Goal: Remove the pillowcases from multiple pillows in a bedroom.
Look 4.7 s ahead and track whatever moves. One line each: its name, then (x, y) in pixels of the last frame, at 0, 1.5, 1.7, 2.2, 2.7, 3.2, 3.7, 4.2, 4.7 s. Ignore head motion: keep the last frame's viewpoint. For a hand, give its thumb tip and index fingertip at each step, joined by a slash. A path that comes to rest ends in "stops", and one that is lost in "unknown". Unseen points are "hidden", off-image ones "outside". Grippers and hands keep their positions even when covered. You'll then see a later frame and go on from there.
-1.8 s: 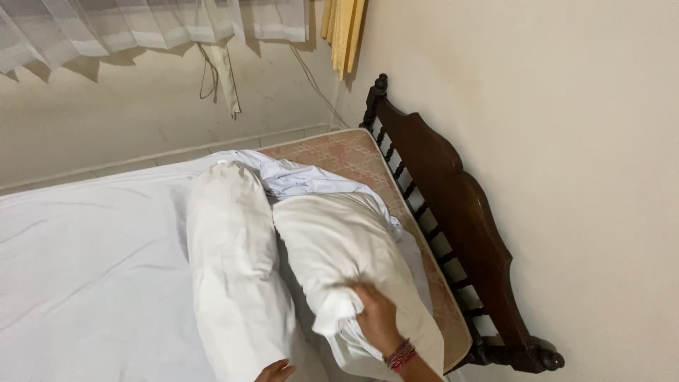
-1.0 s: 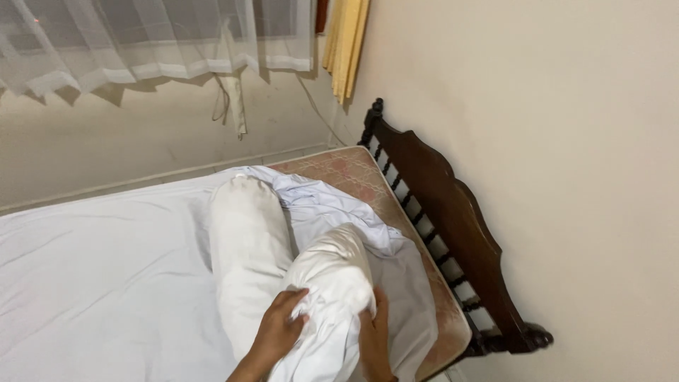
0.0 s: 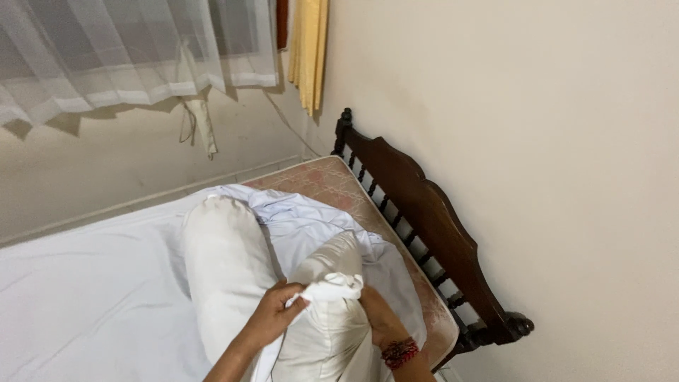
cream pillow: (324, 329) (328, 279) (330, 285) (340, 282) (349, 314) (339, 316) (351, 312) (352, 313) (368, 304)
white pillowcase: (331, 281) (358, 267) (363, 267) (353, 240) (334, 300) (372, 336) (381, 323) (382, 323) (339, 277)
left hand: (308, 300)/(307, 291) (286, 221)/(281, 233) (283, 243)/(278, 261) (268, 285)/(243, 269) (344, 331)/(331, 297) (295, 333)/(297, 323) (349, 307)/(350, 294) (362, 294)/(360, 282) (315, 350)/(297, 317)
right hand: (357, 282)/(340, 283) (362, 346)/(365, 334) (351, 339)/(353, 330) (400, 295)/(403, 296) (368, 313)/(374, 313) (395, 311)/(390, 311) (396, 338)/(405, 253) (385, 334)/(387, 267) (357, 344)/(345, 281)

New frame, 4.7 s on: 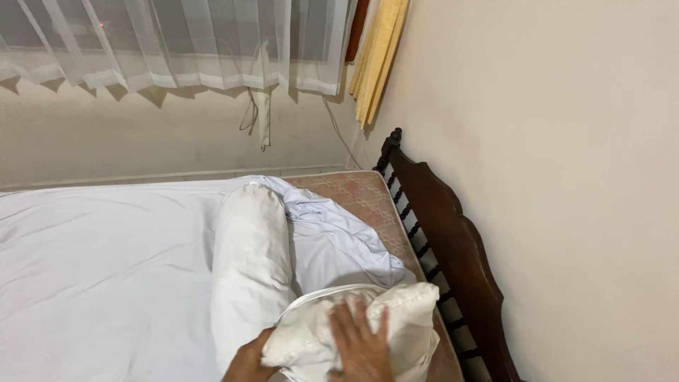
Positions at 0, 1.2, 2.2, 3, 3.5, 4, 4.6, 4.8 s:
cream pillow: (350, 334) (304, 318) (309, 307) (278, 336) (264, 320) (289, 331) (315, 334) (309, 330)
white pillowcase: (329, 297) (217, 362) (194, 331) (210, 354) (156, 341) (164, 351) (170, 360) (154, 369)
left hand: (285, 364)/(279, 325) (187, 375)/(201, 335) (170, 299)/(188, 307) (234, 381)/(230, 375) (217, 356)/(200, 323) outside/(184, 347) (250, 333)/(253, 334) (231, 339)/(235, 337)
right hand: (327, 372)/(331, 304) (331, 286)/(332, 270) (359, 278)/(354, 278) (275, 333)/(285, 278) (263, 323)/(252, 323) (308, 362)/(304, 355) (294, 357)/(294, 310) (311, 330)/(299, 315)

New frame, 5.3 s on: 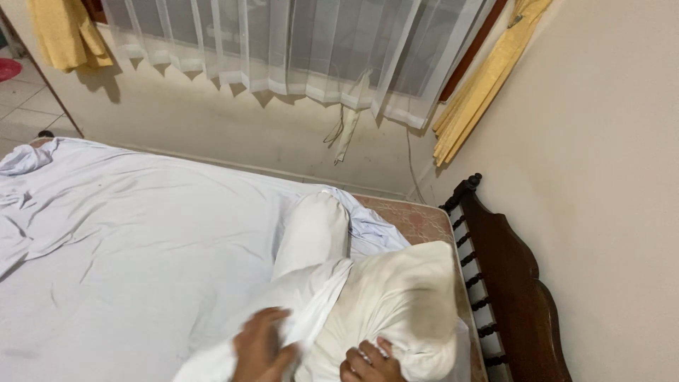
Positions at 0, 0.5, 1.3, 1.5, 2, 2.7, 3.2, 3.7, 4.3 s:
cream pillow: (387, 313) (355, 329) (379, 337) (387, 315) (357, 336) (371, 350) (362, 355) (343, 362) (382, 320)
white pillowcase: (281, 318) (260, 317) (268, 323) (260, 302) (230, 341) (233, 321) (254, 350) (251, 346) (260, 285)
left hand: (294, 348)/(281, 309) (262, 340)/(257, 324) (307, 319)/(293, 288) (304, 310)/(301, 288) (274, 345)/(282, 313) (252, 324)/(243, 310) (308, 359)/(295, 331) (267, 359)/(268, 343) (260, 338)/(262, 309)
right hand: (346, 369)/(349, 368) outside (326, 343)/(321, 337) (338, 354)/(345, 363) (359, 381)/(358, 365) (354, 356)/(354, 338) outside (325, 367)/(348, 314) (344, 367)/(342, 345)

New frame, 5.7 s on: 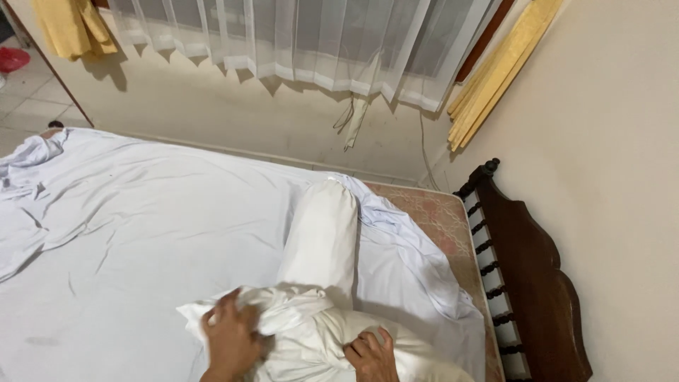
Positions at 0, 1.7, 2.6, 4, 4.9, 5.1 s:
cream pillow: (366, 348) (374, 332) (399, 334) (368, 320) (412, 321) (412, 321)
white pillowcase: (265, 318) (266, 309) (269, 292) (269, 293) (321, 300) (326, 307)
left hand: (262, 336)/(256, 302) (297, 333)/(295, 321) (308, 289)/(294, 250) (225, 303)/(218, 296) (330, 302)/(320, 286) (313, 312)/(298, 285)
right hand: (354, 354)/(349, 352) outside/(336, 372) (357, 322)/(351, 319) (432, 303)/(427, 289) (322, 332)/(337, 291) (357, 290)/(356, 277)

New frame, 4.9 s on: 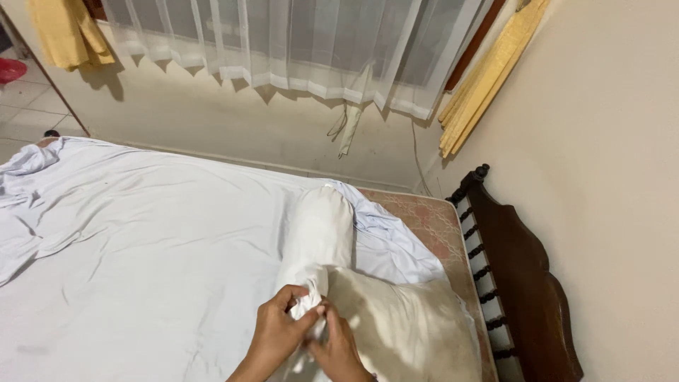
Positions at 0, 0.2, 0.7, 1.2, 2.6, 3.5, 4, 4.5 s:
white pillowcase: (308, 308) (313, 315) (300, 303) (287, 332) outside outside outside outside
left hand: (316, 309)/(307, 293) (299, 320)/(285, 293) (261, 291)/(260, 257) (294, 333)/(284, 272) outside (30, 332)/(48, 337) outside outside
right hand: (309, 340)/(324, 299) (345, 298)/(344, 285) (346, 283)/(364, 256) (305, 306)/(300, 299) outside outside outside outside

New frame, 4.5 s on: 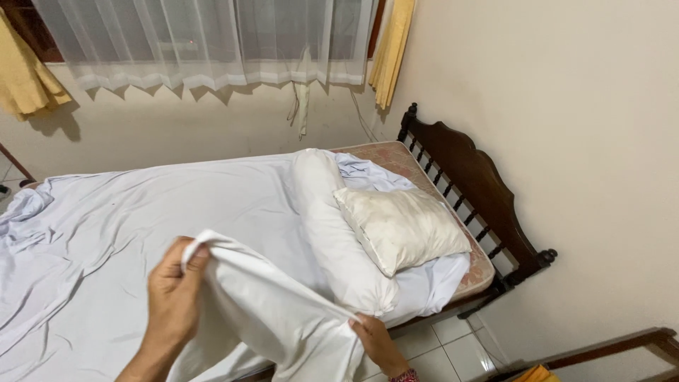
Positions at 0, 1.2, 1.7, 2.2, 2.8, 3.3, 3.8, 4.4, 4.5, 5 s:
white pillowcase: (276, 318) (285, 330) (282, 337) (313, 323) (307, 315) (318, 319) (362, 330) (311, 325) (306, 324) (293, 307)
left hand: (201, 248)/(214, 255) (297, 303)/(299, 310) (273, 293)/(280, 292) (276, 323)/(272, 304) (258, 292)/(282, 269) (321, 292)/(315, 288) (327, 334)/(331, 354) (329, 279)/(335, 284) (327, 274)/(327, 282) (292, 240)/(296, 255)
right hand: (348, 325)/(354, 334) (312, 330)/(318, 304) (318, 326)/(305, 335) (347, 297)/(365, 286) (353, 271)/(359, 269) (329, 287)/(332, 275) (375, 295)/(369, 299) (324, 278)/(338, 259) (329, 286)/(345, 267) (313, 368)/(315, 352)

